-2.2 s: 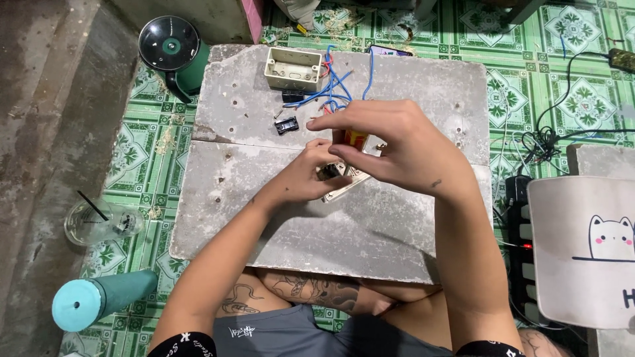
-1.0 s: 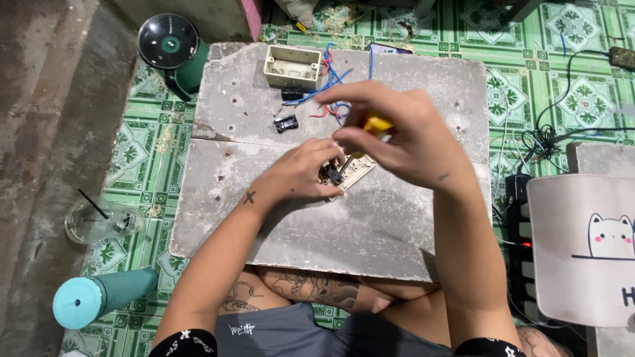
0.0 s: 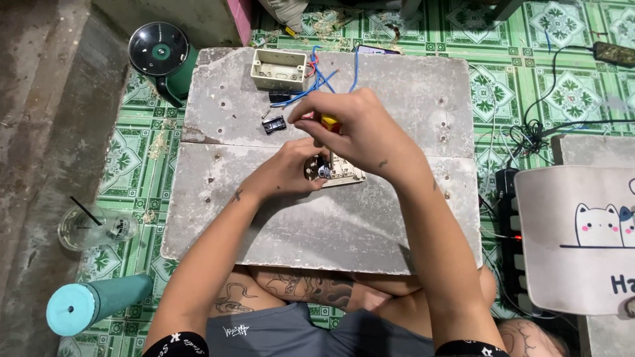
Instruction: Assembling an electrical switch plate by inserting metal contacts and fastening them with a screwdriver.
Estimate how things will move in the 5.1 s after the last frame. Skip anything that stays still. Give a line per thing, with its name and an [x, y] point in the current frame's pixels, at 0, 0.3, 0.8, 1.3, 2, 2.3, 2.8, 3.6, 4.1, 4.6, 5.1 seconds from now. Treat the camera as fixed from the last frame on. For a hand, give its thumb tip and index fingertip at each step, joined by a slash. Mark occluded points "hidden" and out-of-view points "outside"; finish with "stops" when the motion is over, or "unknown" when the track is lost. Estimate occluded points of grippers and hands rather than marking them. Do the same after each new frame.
screwdriver with yellow and red handle: [330, 127] [351, 130] [373, 135] [444, 134] [422, 180] [416, 184] [429, 188] stops
black socket housing: [320, 169] [308, 176] [287, 187] [287, 187] [287, 187] [287, 187] [290, 191] [383, 240] [348, 237] [255, 180] [263, 150]
small brass contact: hidden hidden hidden hidden [247, 225] [247, 225] [239, 213] [269, 194] [288, 181] [288, 181] [315, 153]
left hand: [321, 182]/[327, 163] [321, 171]/[323, 162] [323, 161]/[326, 162] [316, 145]/[316, 142] [308, 143]/[311, 139] [276, 161]/[279, 155] [249, 218]/[254, 211] [290, 209]/[295, 180] [335, 242]/[352, 225] [263, 187]/[261, 170] [268, 161]/[271, 140]
right hand: [303, 126]/[297, 122] [321, 117]/[310, 113] [358, 105]/[354, 102] [483, 92]/[481, 93] [440, 194]/[450, 172] [428, 191]/[434, 174] [288, 204]/[286, 182] [372, 243]/[372, 229] [341, 243]/[344, 216] [297, 196]/[293, 179] [289, 164]/[289, 160]

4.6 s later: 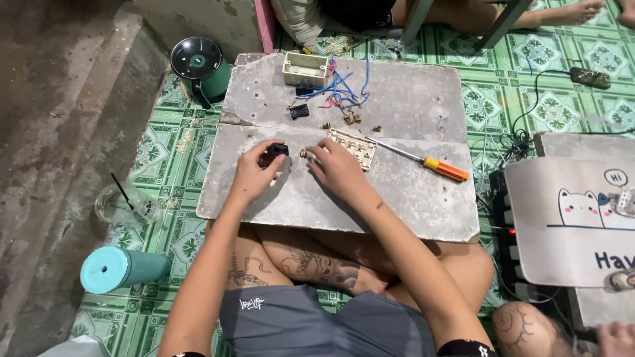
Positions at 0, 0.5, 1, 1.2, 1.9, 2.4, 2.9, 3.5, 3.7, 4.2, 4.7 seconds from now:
black socket housing: [276, 152] [283, 128] [328, 102] [333, 108] [336, 113] stops
small brass contact: [304, 153] [328, 128] [353, 104] [357, 108] [358, 113] [353, 113] [351, 113] [351, 114] [350, 115] [349, 111] [349, 108]
left hand: [283, 157]/[282, 143] [287, 137]/[291, 120] [329, 111]/[335, 94] [335, 117]/[340, 101] [338, 122]/[343, 106] [338, 122]/[342, 107] [339, 123]/[343, 105] [344, 122]/[346, 105] stops
right hand: [311, 167]/[308, 153] [305, 141]/[305, 139] [358, 111]/[351, 103] [364, 112]/[357, 102] [362, 121]/[362, 107] [359, 120]/[360, 107] [354, 121]/[355, 110] [354, 122]/[355, 110] [352, 124]/[356, 113] [350, 120]/[353, 113] [345, 118]/[350, 117]

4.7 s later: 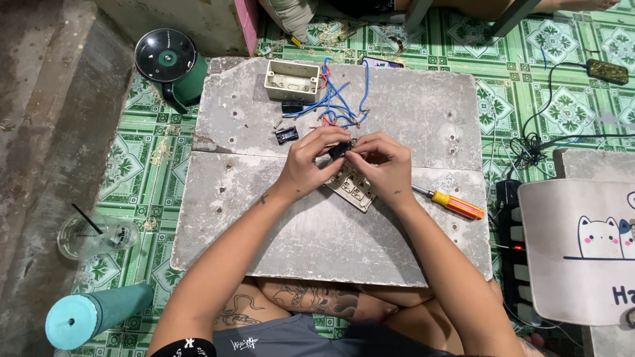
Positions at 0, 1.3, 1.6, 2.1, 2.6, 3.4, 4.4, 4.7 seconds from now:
black socket housing: [339, 150] [309, 130] [310, 129] [313, 130] [319, 130] [321, 130] [323, 132] [331, 137]
small brass contact: hidden hidden hidden hidden [342, 148] hidden hidden [349, 134]
left hand: [346, 155]/[350, 138] [309, 124]/[316, 113] [312, 125]/[318, 119] [306, 123]/[317, 116] [310, 130]/[325, 111] [312, 130]/[325, 113] [319, 132]/[325, 116] [329, 136]/[327, 124]
right hand: [348, 153]/[353, 151] [327, 164]/[324, 150] [323, 171]/[324, 158] [330, 166]/[328, 162] [343, 152]/[343, 148] [341, 144]/[333, 136] [342, 141]/[343, 137] [360, 135]/[357, 130]

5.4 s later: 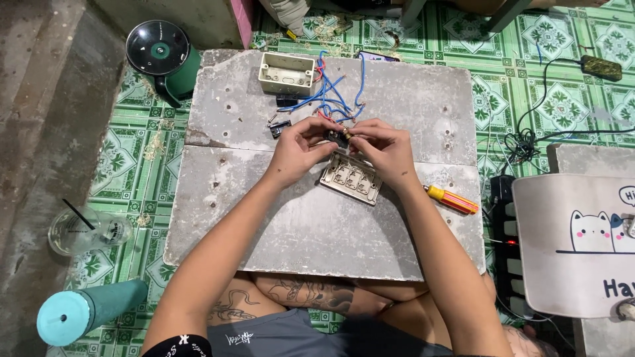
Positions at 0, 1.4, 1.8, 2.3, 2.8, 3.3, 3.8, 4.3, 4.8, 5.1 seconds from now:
cream switch plate: [351, 179] [351, 179] [351, 179] [351, 179] [353, 178] [348, 167] [338, 148] stops
black socket housing: [337, 138] [335, 137] [338, 142] [346, 139] [390, 121] [375, 135] [353, 145] [348, 153] stops
left hand: [340, 146]/[336, 123] [338, 145]/[333, 126] [338, 145]/[336, 132] [343, 153]/[338, 118] [337, 200]/[349, 153] [343, 185]/[345, 118] [341, 173]/[336, 111] [344, 177]/[345, 117] [343, 179]/[348, 121] [344, 180]/[350, 123]
right hand: [352, 139]/[351, 129] [350, 143]/[345, 134] [346, 156]/[347, 139] [353, 149]/[356, 134] [402, 129]/[402, 116] [375, 151]/[379, 116] [349, 160]/[359, 134] [343, 167]/[349, 141] stops

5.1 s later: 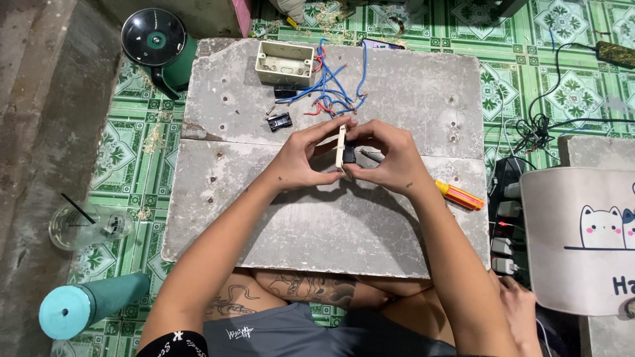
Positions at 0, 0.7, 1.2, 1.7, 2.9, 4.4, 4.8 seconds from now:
cream switch plate: [341, 148] [334, 151] [331, 162] [333, 161] [335, 169] [342, 177] [344, 179]
black socket housing: [349, 153] [342, 152] [334, 160] [334, 160] [325, 165] [326, 173] [328, 176]
small brass contact: [378, 144] [378, 144] [378, 144] [378, 144] hidden [378, 137] [378, 129]
left hand: [344, 177]/[350, 118] [340, 175]/[345, 125] [326, 183]/[339, 143] [319, 138]/[325, 131] [331, 151]/[333, 143] [335, 197]/[350, 163] [335, 201]/[349, 167]
right hand: [344, 166]/[349, 137] [338, 163]/[343, 139] [332, 173]/[339, 158] [337, 174]/[338, 161] [341, 153]/[339, 144] [374, 140]/[372, 132] [377, 136]/[375, 128]

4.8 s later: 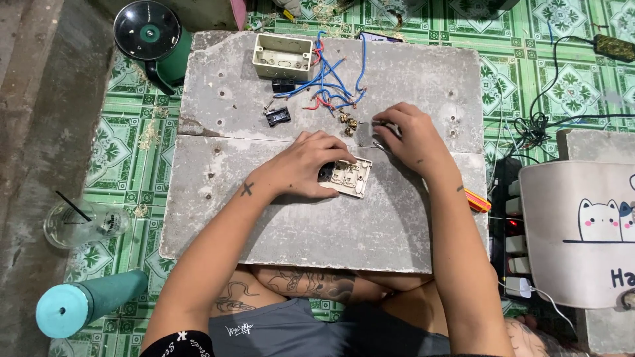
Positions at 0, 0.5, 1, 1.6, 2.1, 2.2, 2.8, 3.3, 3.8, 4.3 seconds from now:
black socket housing: [278, 116] [278, 116] [278, 116] [278, 119] [282, 123] [282, 123] [281, 175] [281, 175] [275, 155] [291, 121]
small brass contact: [378, 123] [360, 132] [362, 123] [357, 128] stops
left hand: [334, 197]/[348, 162] [329, 135]/[328, 132] [345, 163]/[346, 145] [280, 128]/[283, 113] [266, 109]/[270, 96] [280, 129]/[284, 111] [283, 108]/[288, 109] [284, 158]/[279, 136] [274, 171]/[279, 141] [269, 136]/[271, 116]
right hand: [377, 130]/[375, 122] [360, 139]/[358, 131] [367, 135]/[363, 126] [362, 134]/[360, 129] [363, 135]/[358, 128] [362, 136]/[358, 128] [360, 136]/[356, 128] [359, 138]/[355, 130] stops

